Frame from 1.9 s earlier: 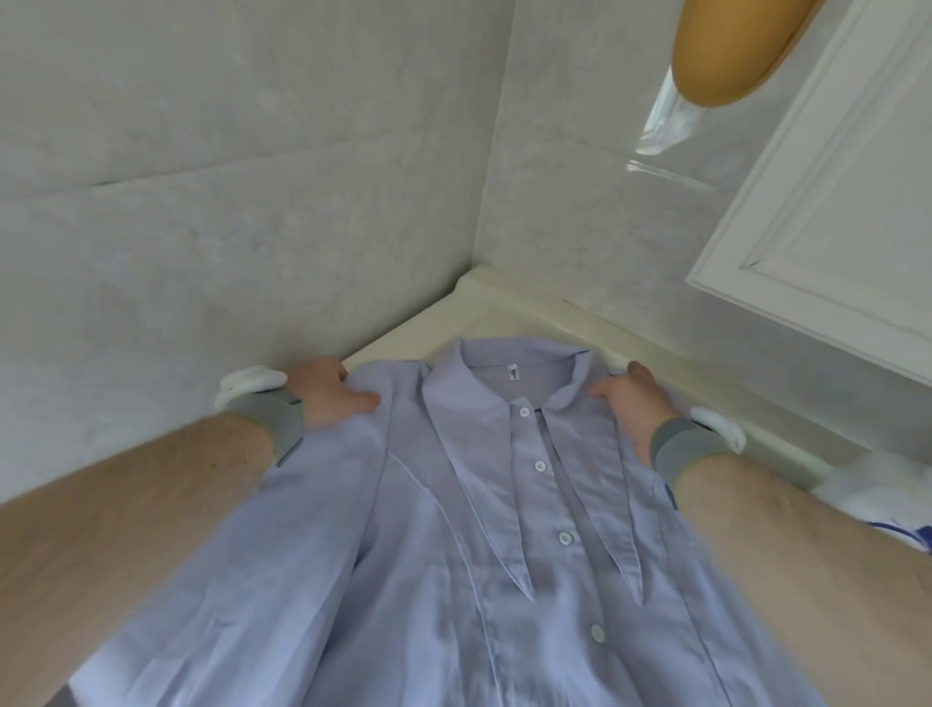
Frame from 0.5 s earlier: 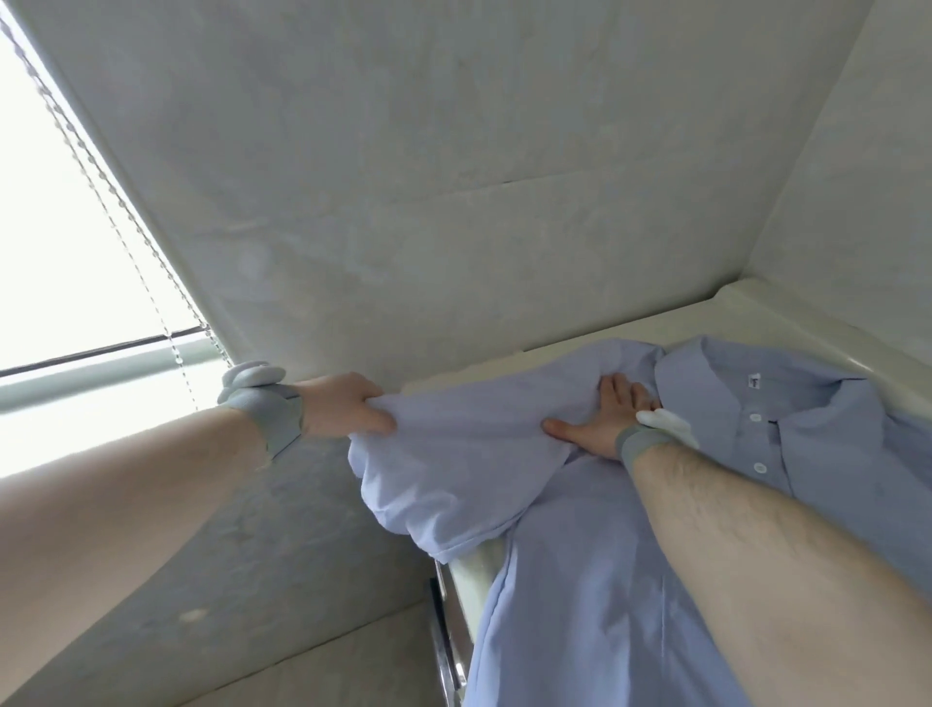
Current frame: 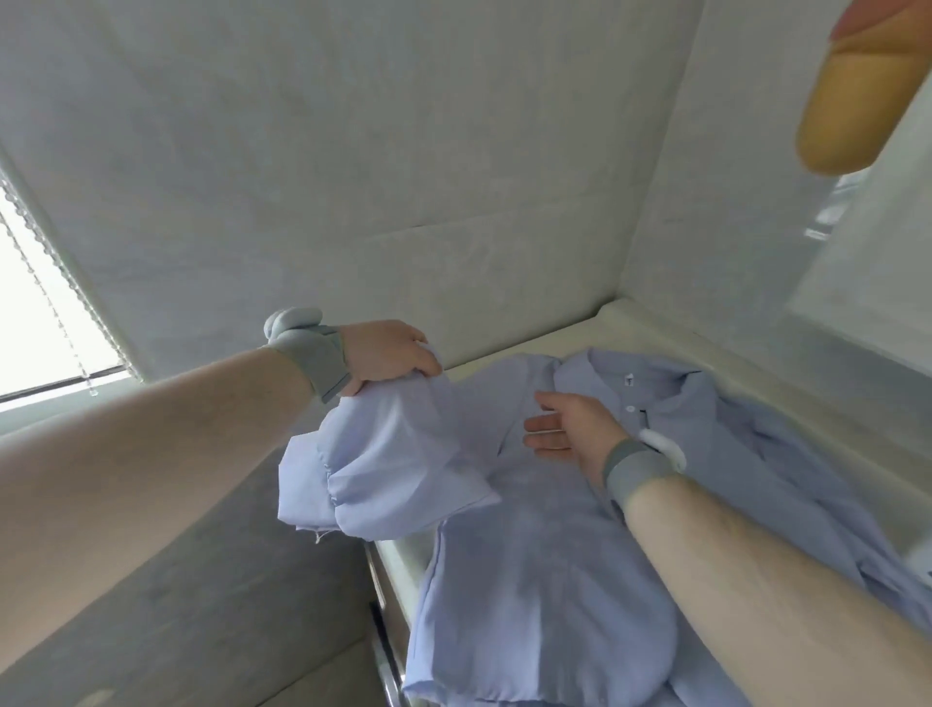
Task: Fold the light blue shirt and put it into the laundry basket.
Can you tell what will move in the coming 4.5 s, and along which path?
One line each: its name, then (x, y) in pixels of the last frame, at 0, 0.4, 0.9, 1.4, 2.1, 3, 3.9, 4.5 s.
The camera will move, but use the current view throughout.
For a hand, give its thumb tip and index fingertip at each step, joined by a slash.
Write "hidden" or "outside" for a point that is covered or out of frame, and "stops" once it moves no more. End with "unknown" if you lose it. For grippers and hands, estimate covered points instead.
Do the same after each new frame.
lavender-blue shirt with pointed collar: (582, 532) (617, 563) (636, 529) (613, 536) (614, 542) (584, 543) (565, 580) (614, 603)
left hand: (436, 376)/(425, 378) (590, 374)/(582, 380) (493, 392)/(507, 378) (524, 374)/(513, 390) (525, 444)/(521, 425) (591, 465)/(600, 429) (726, 595)/(734, 543) outside/(895, 482)
right hand: (532, 395)/(533, 409) (641, 451)/(646, 469) (487, 510)/(503, 464) (751, 476)/(749, 469) (741, 489)/(745, 499) (705, 532)/(712, 525) outside (830, 640)/(814, 617)

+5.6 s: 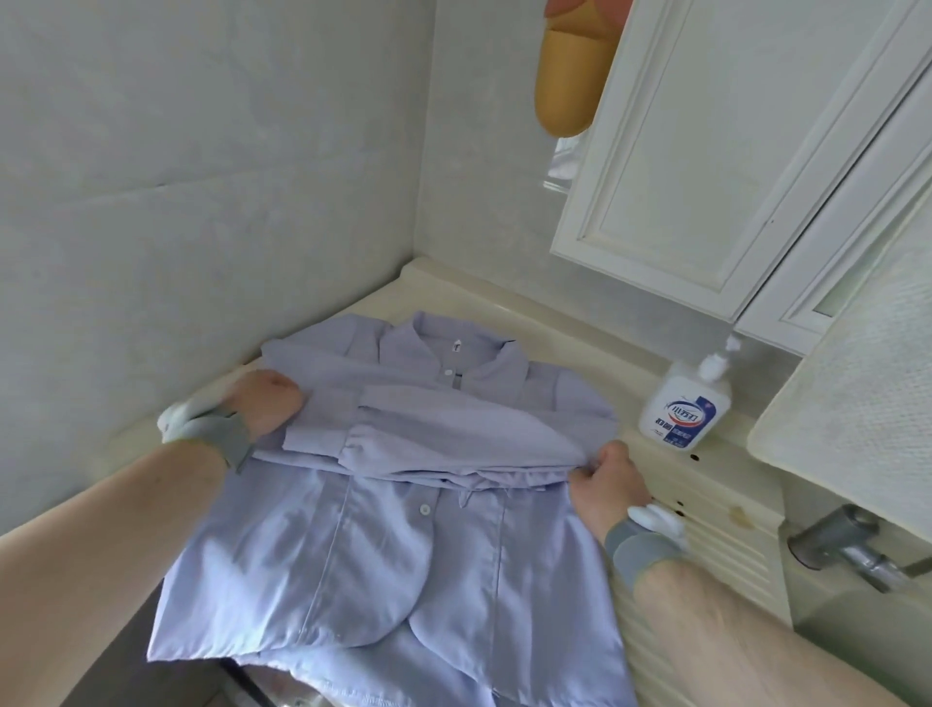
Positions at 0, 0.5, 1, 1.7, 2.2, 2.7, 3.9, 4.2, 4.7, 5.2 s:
lavender-blue shirt with pointed collar: (422, 503) (422, 500) (417, 501) (419, 505) (419, 506) (426, 511) (428, 624) (456, 704) (470, 560) (441, 475)
left hand: (292, 389)/(295, 408) (337, 392)/(323, 399) (302, 328)/(303, 338) (282, 380)/(265, 351) (300, 385)/(292, 333) (300, 451)/(297, 399) outside outside (160, 448)/(211, 454) (284, 389)/(296, 399)
right hand: (582, 471)/(596, 466) (581, 482)/(571, 467) (563, 496)/(567, 484) (567, 444)/(561, 439) (590, 409)/(584, 398) (551, 486)/(562, 466) outside outside (739, 481)/(717, 486) (606, 399)/(608, 408)

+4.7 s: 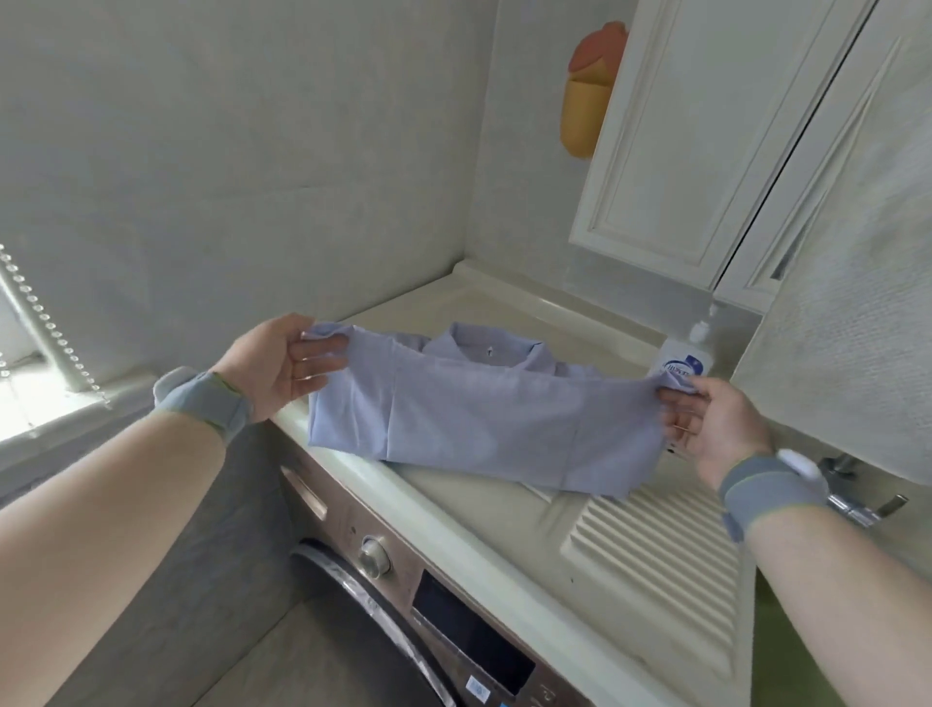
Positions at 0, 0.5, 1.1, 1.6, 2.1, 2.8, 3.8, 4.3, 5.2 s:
lavender-blue shirt with pointed collar: (488, 415) (474, 398) (475, 404) (476, 403) (476, 395) (515, 409) (543, 402) (566, 368) (517, 340)
left hand: (310, 324)/(336, 332) (366, 331)/(374, 339) (320, 405)/(315, 419) (337, 415)/(350, 423) (358, 396)/(333, 401) (486, 331)/(471, 280) (497, 366)/(492, 359) (457, 347)/(444, 332) (457, 228)/(441, 228)
right hand: (685, 383)/(669, 385) (608, 354)/(608, 359) (624, 437)/(625, 455) (604, 441)/(597, 456) (609, 427)/(596, 405) (559, 362)/(540, 365) (539, 319)/(547, 320) (591, 270)/(596, 275) (614, 224)/(628, 243)

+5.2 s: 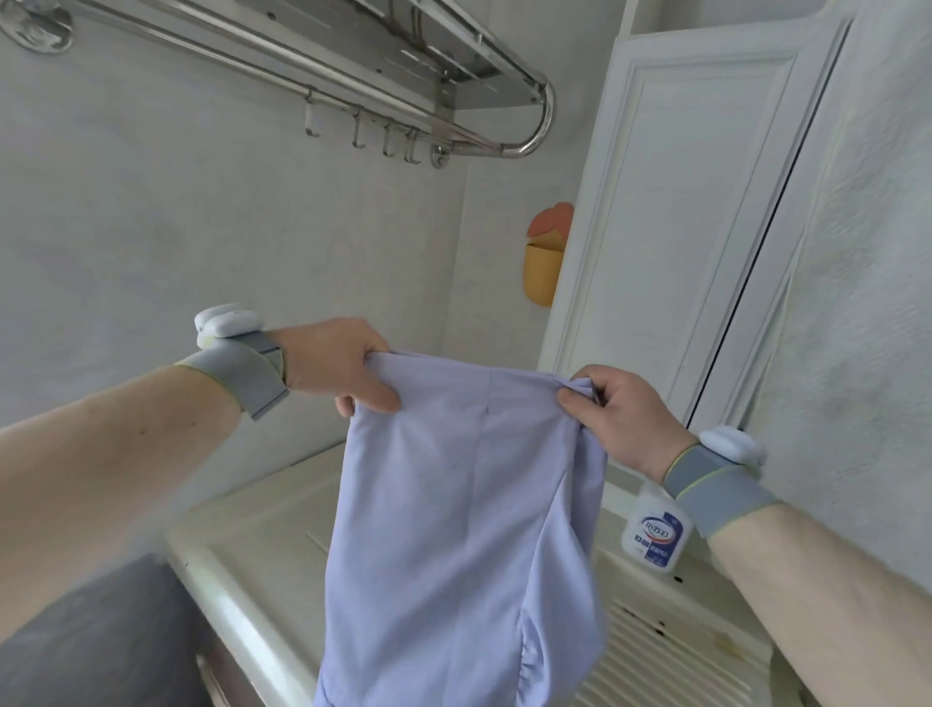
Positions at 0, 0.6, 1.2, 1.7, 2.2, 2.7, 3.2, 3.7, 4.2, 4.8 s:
lavender-blue shirt with pointed collar: (459, 525) (451, 428) (407, 639) (398, 608) (402, 592) (397, 605) (403, 611) (403, 611) (400, 607) (399, 604)
left hand: (396, 404)/(386, 397) (389, 416)/(389, 391) (331, 643)/(330, 628) (328, 547)/(326, 564) (331, 567)/(309, 587) (324, 592)/(302, 583) (405, 598)/(400, 556) (402, 603)/(397, 557) (328, 557)/(295, 566) (346, 574)/(322, 595)
right hand: (560, 393)/(575, 413) (516, 420)/(518, 435) (490, 602)/(500, 615) (474, 572)/(476, 574) (476, 551)/(478, 563) (467, 572)/(482, 581) (411, 599)/(416, 559) (408, 604)/(415, 563) (471, 576)/(511, 581) (460, 597)/(481, 620)

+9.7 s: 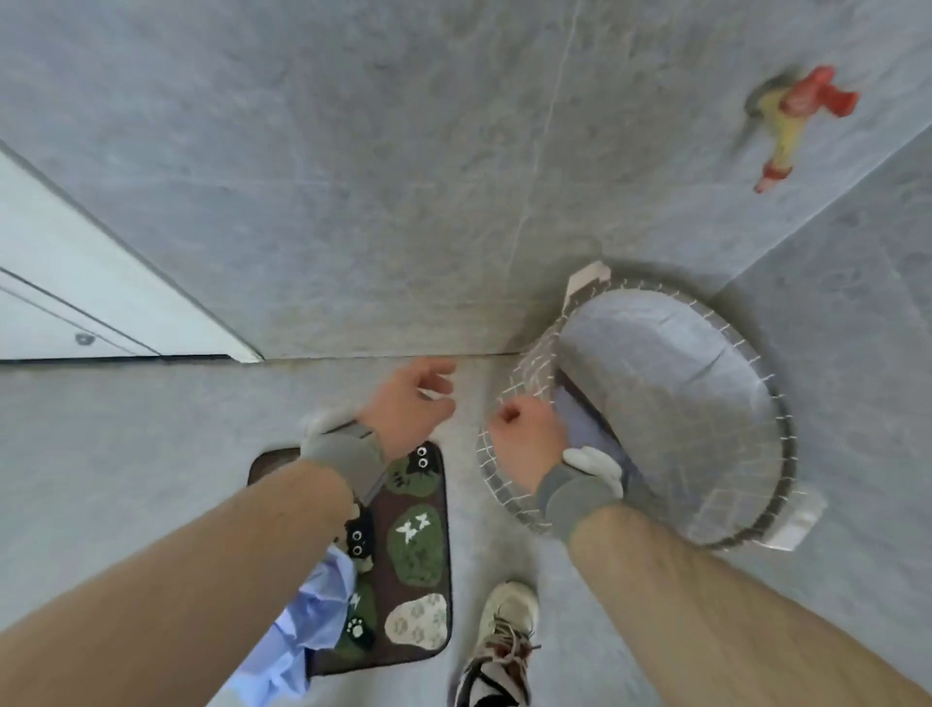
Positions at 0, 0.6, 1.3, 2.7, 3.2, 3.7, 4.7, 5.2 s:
light blue blouse with ruffled collar: (303, 627) (297, 571) (194, 651) hidden hidden hidden hidden hidden
left hand: (451, 399)/(457, 365) (300, 596)/(274, 594) outside unknown
right hand: (494, 416)/(493, 429) (332, 597)/(332, 600) outside unknown

